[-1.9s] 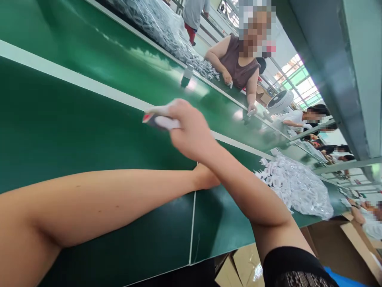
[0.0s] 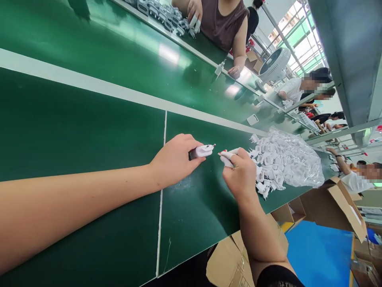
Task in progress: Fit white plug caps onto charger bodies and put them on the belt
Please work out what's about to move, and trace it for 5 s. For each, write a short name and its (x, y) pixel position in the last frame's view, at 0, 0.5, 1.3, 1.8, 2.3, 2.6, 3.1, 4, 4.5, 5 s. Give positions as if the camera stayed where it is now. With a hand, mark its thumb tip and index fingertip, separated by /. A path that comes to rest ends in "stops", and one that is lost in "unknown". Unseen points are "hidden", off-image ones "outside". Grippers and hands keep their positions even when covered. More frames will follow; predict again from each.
red square card: (224, 154) (232, 143) (231, 148) (219, 149) (222, 146) (214, 146) (73, 128) (68, 127) stops
white charger with plug cap: (202, 151) (210, 152) (221, 162) (193, 92) (164, 68) (163, 61) (163, 61) (163, 61) (163, 61) hidden
white charger body: (252, 120) (252, 120) (252, 120) (252, 120) (252, 120) (252, 120) (252, 120) (204, 98) (206, 160) (198, 158)
white plug cap: hidden hidden hidden hidden hidden hidden hidden (237, 130) (223, 139) (215, 142)
left hand: (204, 155)/(206, 153) (207, 159)/(210, 153) (206, 160)/(208, 156) (181, 98)/(170, 88) (175, 88)/(157, 56) (220, 154)/(206, 137) (88, 110)/(86, 104) (199, 101)/(196, 97) (203, 166)/(206, 154) (205, 165)/(203, 158)
right hand: (225, 157)/(214, 153) (229, 149)/(224, 145) (229, 152)/(223, 150) (213, 151)/(208, 144) (217, 144)/(213, 136) (207, 144)/(203, 132) (248, 143)/(251, 136) (236, 131)/(233, 125) (220, 145)/(220, 135) (215, 144)/(212, 139)

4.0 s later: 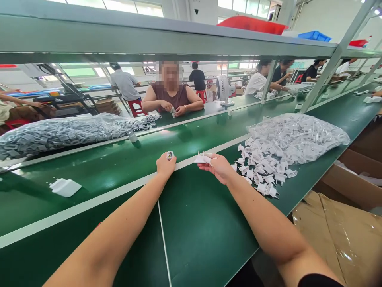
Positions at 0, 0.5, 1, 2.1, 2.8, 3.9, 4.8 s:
white charger body: (169, 156) (179, 201) (180, 201) (175, 205) (175, 205) (165, 201) (144, 206)
white plug cap: (202, 159) (182, 175) (159, 187) (154, 206) (153, 207) (159, 197) (135, 207)
left hand: (174, 156)/(172, 155) (186, 205)/(191, 192) (187, 203)/(188, 198) (185, 203)/(187, 203) (186, 204)/(187, 204) (182, 200)/(186, 194) (157, 195)/(175, 190)
right hand: (202, 160)/(197, 158) (192, 180)/(191, 172) (183, 184)/(185, 180) (185, 195)/(176, 196) (186, 194)/(176, 199) (186, 198)/(180, 190) (175, 197)/(166, 193)

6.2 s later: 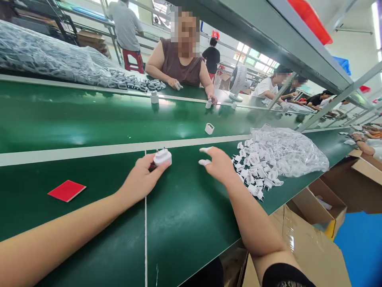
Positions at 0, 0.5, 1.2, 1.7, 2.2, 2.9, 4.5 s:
white charger body: (162, 160) (120, 128) (100, 130) stops
white plug cap: (162, 154) (118, 122) (94, 123) stops
white charger body: (209, 128) (209, 128) (191, 129) (186, 152) (154, 183) (137, 184) (65, 128)
white plug cap: hidden (223, 154) (206, 158) (202, 155) (170, 174) (159, 176) (59, 119)
left hand: (169, 161)/(167, 158) (129, 115)/(124, 126) (197, 135)/(186, 124) (186, 154)/(187, 144) (179, 183)/(177, 174) (175, 182)/(175, 180) unknown
right hand: (202, 161)/(199, 151) (224, 158)/(219, 150) (204, 160)/(204, 156) (204, 158)/(202, 153) (183, 172)/(171, 169) (186, 173)/(172, 174) (187, 163)/(184, 157)

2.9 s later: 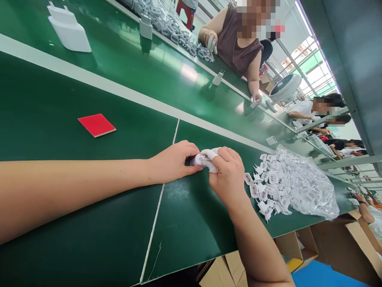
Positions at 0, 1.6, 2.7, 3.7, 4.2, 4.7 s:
white charger body: (196, 161) (142, 58) stops
white plug cap: (204, 158) (141, 43) (141, 43) (141, 43) (141, 43) hidden
white charger body: (272, 140) (272, 140) (272, 140) (272, 140) (272, 140) (249, 130)
white plug cap: hidden (217, 152) (215, 154) (213, 151) (243, 165) (248, 150)
right hand: (217, 164)/(203, 158) (215, 152)/(211, 145) (213, 155)/(209, 151) (210, 154)/(206, 152) (242, 176)/(239, 168) (247, 147)/(250, 151)

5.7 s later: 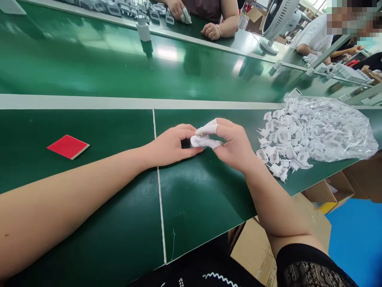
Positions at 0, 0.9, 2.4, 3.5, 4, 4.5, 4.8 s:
white charger body: (190, 143) (185, 144) (174, 125) (187, 129) (189, 134) (194, 128) (195, 127)
white plug cap: (197, 141) (190, 142) (178, 132) (187, 128) (187, 133) (195, 119) (198, 117)
left hand: (206, 150)/(205, 145) (203, 150)/(201, 149) (183, 137)/(203, 112) (186, 124)/(199, 115) (189, 124)/(200, 119) (173, 94)/(167, 49) (196, 139)/(204, 121)
right hand: (208, 139)/(196, 137) (212, 136)/(199, 137) (205, 132)/(199, 125) (192, 142)/(191, 119) (194, 143)/(190, 122) (194, 138)/(199, 112) (196, 140)/(200, 111)

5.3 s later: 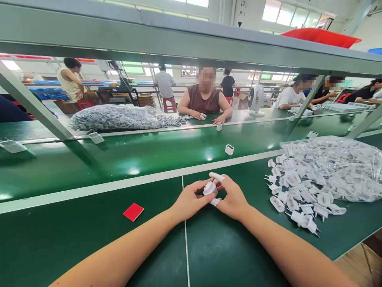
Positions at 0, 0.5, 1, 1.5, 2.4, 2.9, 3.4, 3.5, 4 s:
white charger body: (209, 190) (182, 157) (161, 154) (156, 158) (156, 158) (156, 158) hidden hidden hidden
white plug cap: (210, 187) (185, 154) (167, 152) (159, 156) (159, 156) (159, 156) hidden hidden hidden
white charger body: (229, 150) (229, 150) (229, 150) (219, 157) (203, 202) stops
white plug cap: hidden hidden (257, 169) (241, 166) (211, 198) stops
left hand: (217, 196)/(218, 185) (187, 156)/(184, 154) (189, 150)/(175, 139) (215, 158)/(213, 154) (216, 206)/(215, 200) stops
right hand: (212, 198)/(208, 175) (254, 173)/(262, 164) (260, 174)/(255, 166) (241, 167)/(238, 161) (220, 196)/(210, 192) (219, 195)/(208, 194) (218, 195)/(207, 194) (218, 194)/(207, 193) (220, 195)/(210, 196)

